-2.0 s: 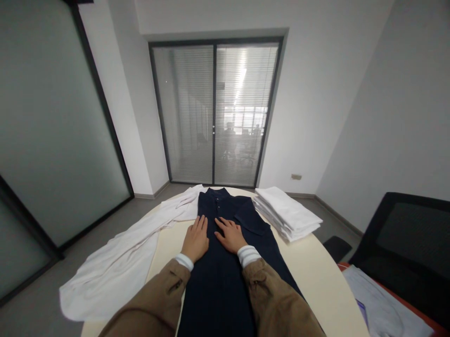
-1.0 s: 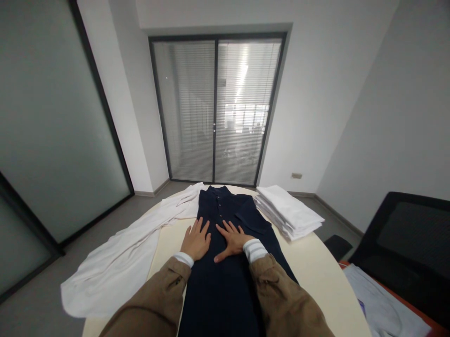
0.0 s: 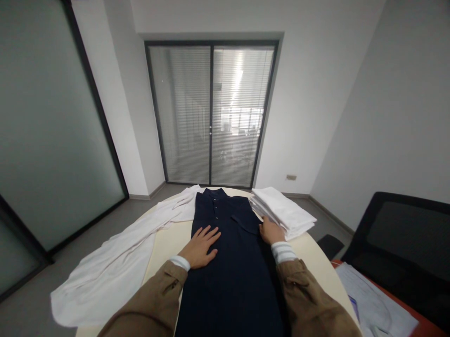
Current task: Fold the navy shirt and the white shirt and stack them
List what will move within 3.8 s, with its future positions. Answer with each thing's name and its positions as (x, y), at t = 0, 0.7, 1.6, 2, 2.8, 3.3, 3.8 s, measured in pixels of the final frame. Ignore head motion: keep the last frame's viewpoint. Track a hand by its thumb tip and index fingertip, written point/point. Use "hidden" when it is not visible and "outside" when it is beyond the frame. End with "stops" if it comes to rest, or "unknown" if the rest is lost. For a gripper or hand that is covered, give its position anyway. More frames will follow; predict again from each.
left hand: (216, 252)/(223, 234) (216, 252)/(223, 234) (216, 252)/(222, 234) (216, 252)/(222, 235) (216, 252)/(222, 234) (217, 250)/(221, 232) (221, 240)/(225, 227)
right hand: (260, 225)/(263, 220) (258, 224)/(261, 221) (244, 217)/(246, 214) (227, 222)/(229, 220) (224, 251)/(221, 229) (225, 256)/(231, 254) (226, 246)/(232, 246)

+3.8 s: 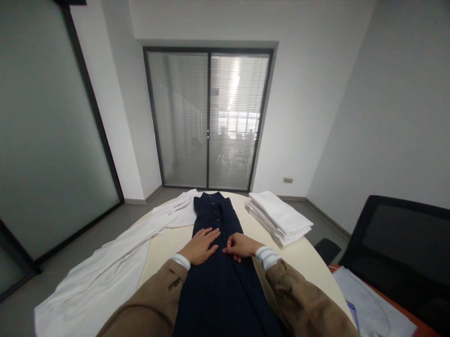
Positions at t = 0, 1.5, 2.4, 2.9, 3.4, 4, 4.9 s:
left hand: (218, 247)/(222, 233) (217, 268)/(223, 247) (218, 275)/(222, 277) (219, 285)/(220, 285) (219, 286)/(221, 288) (218, 267)/(224, 253) (218, 272)/(228, 255)
right hand: (223, 253)/(229, 252) (227, 297)/(223, 285) (228, 311)/(224, 300) (231, 298)/(225, 286) (229, 298)/(226, 289) (225, 288)/(221, 285) (226, 231)/(225, 230)

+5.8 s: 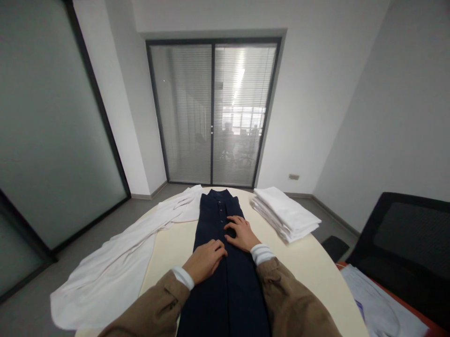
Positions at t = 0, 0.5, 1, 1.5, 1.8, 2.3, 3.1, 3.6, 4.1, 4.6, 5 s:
left hand: (219, 257)/(226, 257) (223, 263)/(230, 254) (221, 271)/(231, 261) (223, 256)/(228, 241) (220, 249)/(220, 236) (217, 246)/(220, 235) (230, 313)/(245, 287) outside outside (229, 291)/(234, 263) (227, 270)/(230, 253)
right hand: (227, 237)/(225, 230) (228, 238)/(224, 230) (229, 254)/(228, 235) (231, 243)/(230, 229) (233, 246)/(233, 232) (234, 246)/(236, 232) (235, 253)/(232, 238) (239, 244)/(236, 234) (234, 251)/(235, 233) (235, 255)/(235, 233) (235, 262)/(236, 235)

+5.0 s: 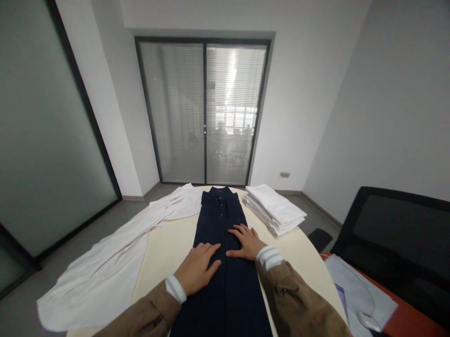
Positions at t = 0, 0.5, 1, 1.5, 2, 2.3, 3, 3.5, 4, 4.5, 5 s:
left hand: (219, 263)/(222, 247) (207, 252)/(202, 236) (210, 259)/(208, 247) (212, 256)/(206, 259) (220, 236)/(220, 223) (213, 222)/(212, 218) (208, 216)/(209, 213) (215, 211)/(214, 205) (206, 210)/(205, 209) (206, 230)/(206, 234) (211, 227)/(209, 221)
right hand: (227, 255)/(228, 231) (228, 258)/(229, 231) (229, 254)/(231, 236) (234, 234)/(235, 236) (233, 226)/(229, 227) (232, 225)/(229, 220) (240, 214)/(242, 216) (238, 206)/(240, 207) (244, 213)/(240, 207) (243, 237)/(242, 247) (238, 230)/(236, 230)

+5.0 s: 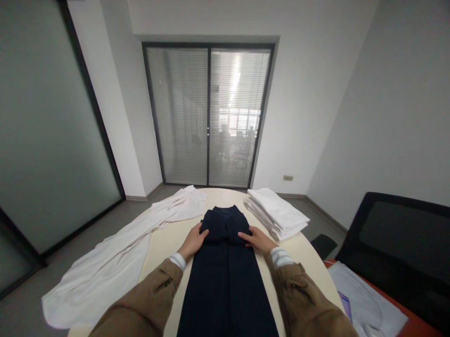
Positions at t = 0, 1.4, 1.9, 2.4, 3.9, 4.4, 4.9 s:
navy shirt: (226, 263) (226, 269) (227, 273) (227, 278) (224, 267) (225, 265) (225, 269)
left hand: (211, 230)/(210, 224) (207, 240)/(204, 223) (200, 232)/(212, 245) (211, 243)/(206, 262) (201, 246)/(201, 235) (203, 247)/(205, 239) (200, 257)/(204, 249)
right hand: (238, 234)/(237, 234) (247, 232)/(240, 228) (252, 230)/(250, 243) (247, 239)/(252, 250) (239, 237)/(241, 241) (242, 240)/(242, 239) (240, 246)/(244, 241)

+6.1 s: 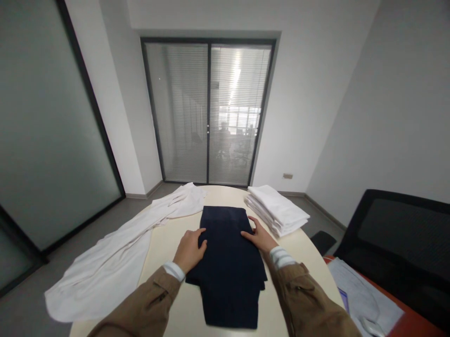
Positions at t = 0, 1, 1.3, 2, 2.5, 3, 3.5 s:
navy shirt: (227, 259) (229, 242) (227, 242) (228, 234) stops
left hand: (204, 240)/(205, 229) (213, 244)/(208, 232) (216, 257)/(214, 239) (212, 235)/(209, 227) (209, 233)/(206, 226) (208, 232)/(206, 222) (207, 233)/(208, 236)
right hand: (241, 233)/(247, 218) (245, 243)/(244, 224) (248, 262)/(240, 242) (249, 238)/(248, 226) (252, 239)/(248, 231) (255, 231)/(251, 220) (251, 250)/(253, 242)

